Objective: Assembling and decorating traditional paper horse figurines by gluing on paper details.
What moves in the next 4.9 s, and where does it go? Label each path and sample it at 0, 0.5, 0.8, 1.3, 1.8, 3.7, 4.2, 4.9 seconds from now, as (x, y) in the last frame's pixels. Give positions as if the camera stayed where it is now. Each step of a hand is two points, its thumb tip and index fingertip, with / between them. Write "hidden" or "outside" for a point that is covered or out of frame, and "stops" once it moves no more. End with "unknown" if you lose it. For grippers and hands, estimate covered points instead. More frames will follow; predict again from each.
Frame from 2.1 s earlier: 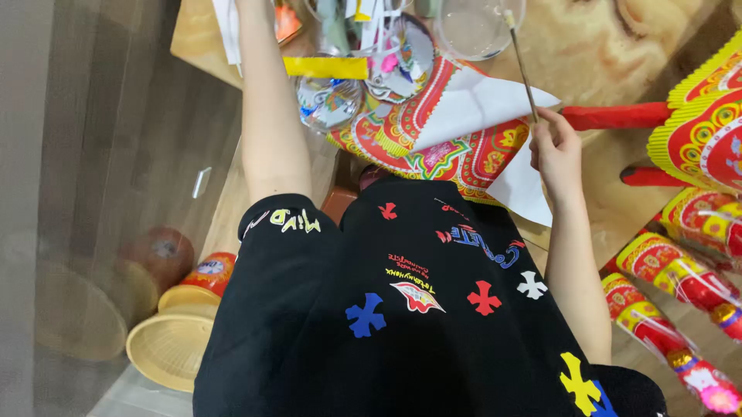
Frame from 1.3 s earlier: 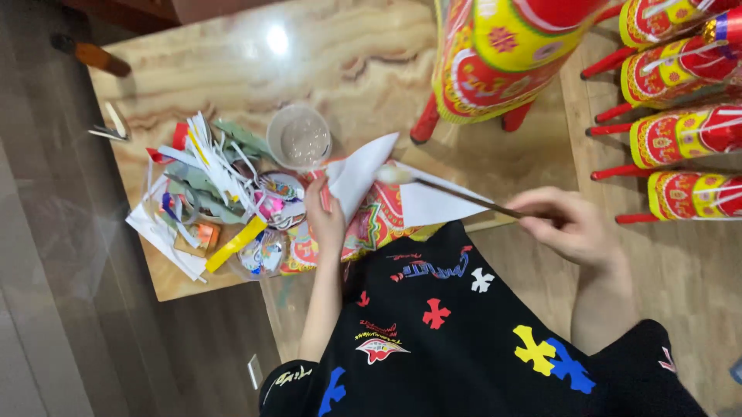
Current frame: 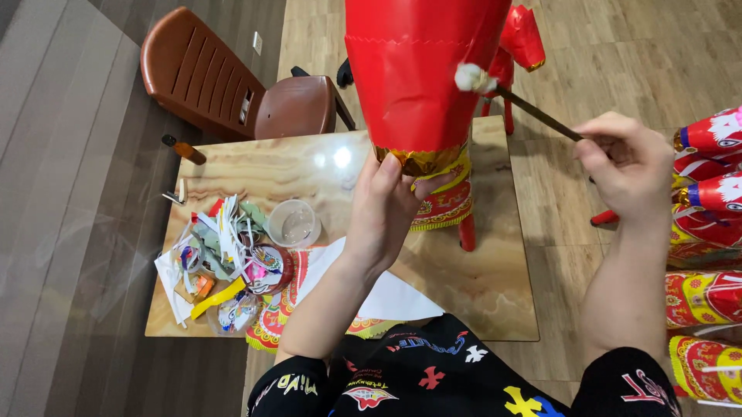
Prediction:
wooden glue swab with white tip: (530, 108) (696, 62) (387, 187) (420, 90) (420, 114) (336, 229) stops
left hand: (391, 156)/(413, 123) (390, 173)/(401, 138) (424, 224)/(440, 208) (378, 121)/(384, 92) (391, 131)/(396, 105) unknown
right hand: (590, 133)/(595, 123) (653, 139)/(662, 118) (448, 256)/(439, 234) (593, 149)/(520, 97) (554, 167)/(500, 143) (428, 247)/(431, 256) (363, 266)/(361, 264) (381, 283)/(383, 285)

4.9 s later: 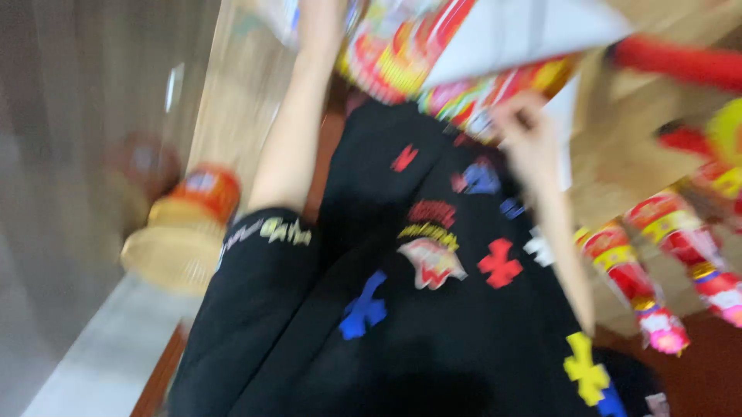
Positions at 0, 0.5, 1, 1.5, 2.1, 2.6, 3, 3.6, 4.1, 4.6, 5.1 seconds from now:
paper eye cutout: (480, 123) (478, 146) (483, 150) (500, 106) (494, 71) (551, 126) outside hidden hidden hidden hidden
paper eye cutout: hidden hidden hidden hidden outside outside (733, 28) hidden hidden hidden hidden
left hand: (341, 15)/(335, 3) (349, 48)/(339, 34) (353, 35)/(341, 26) outside outside outside (728, 22)/outside outside outside outside outside
right hand: (496, 114)/(497, 118) (475, 145)/(473, 146) (482, 144)/(480, 147) (506, 97)/(507, 96) (507, 63)/(510, 60) (558, 128)/(560, 117) (720, 290)/(733, 284) unknown

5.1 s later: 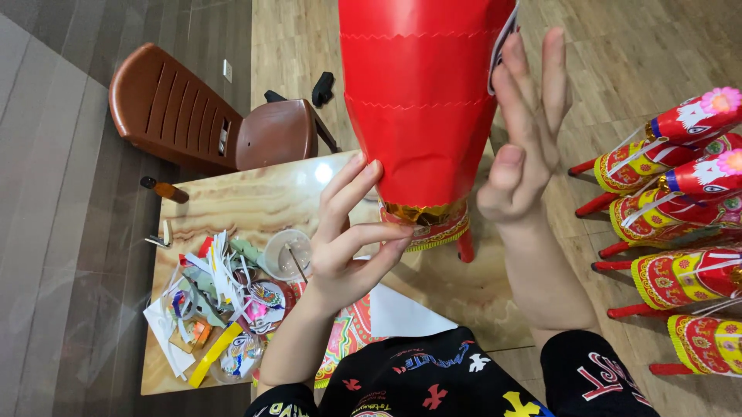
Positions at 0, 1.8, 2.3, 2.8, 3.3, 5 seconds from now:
paper eye cutout: (502, 46) hidden (543, 81) (577, 72) (569, 88) hidden
paper eye cutout: hidden (392, 82) (389, 71) (406, 73) (395, 91) (391, 115)
left hand: (406, 236)/(403, 227) (365, 141)/(352, 91) (376, 168)/(383, 86) (392, 185)/(406, 99) (386, 108)/(385, 88) (334, 127)/(320, 120)

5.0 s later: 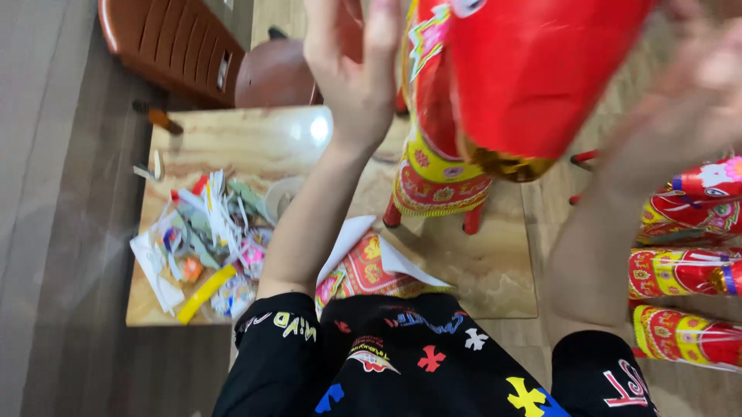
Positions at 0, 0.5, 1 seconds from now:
wooden glue swab with white tip: (283, 203) (283, 203) (298, 198)
left hand: (394, 13)/(378, 1) (308, 289)/(317, 291) (341, 197)/(357, 200)
right hand: (693, 39)/(713, 16) (459, 263)/(453, 267) (400, 212)/(398, 214)

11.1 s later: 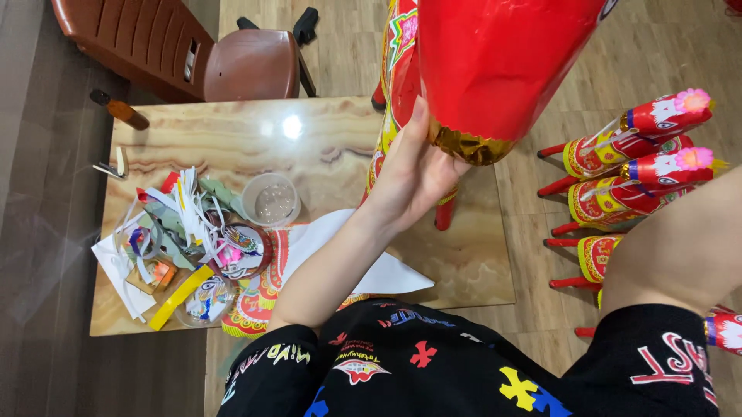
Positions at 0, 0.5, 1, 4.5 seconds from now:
left hand: (417, 100)/(466, 85) (415, 96)/(464, 76) (417, 156)/(449, 137) (220, 207)/(220, 205)

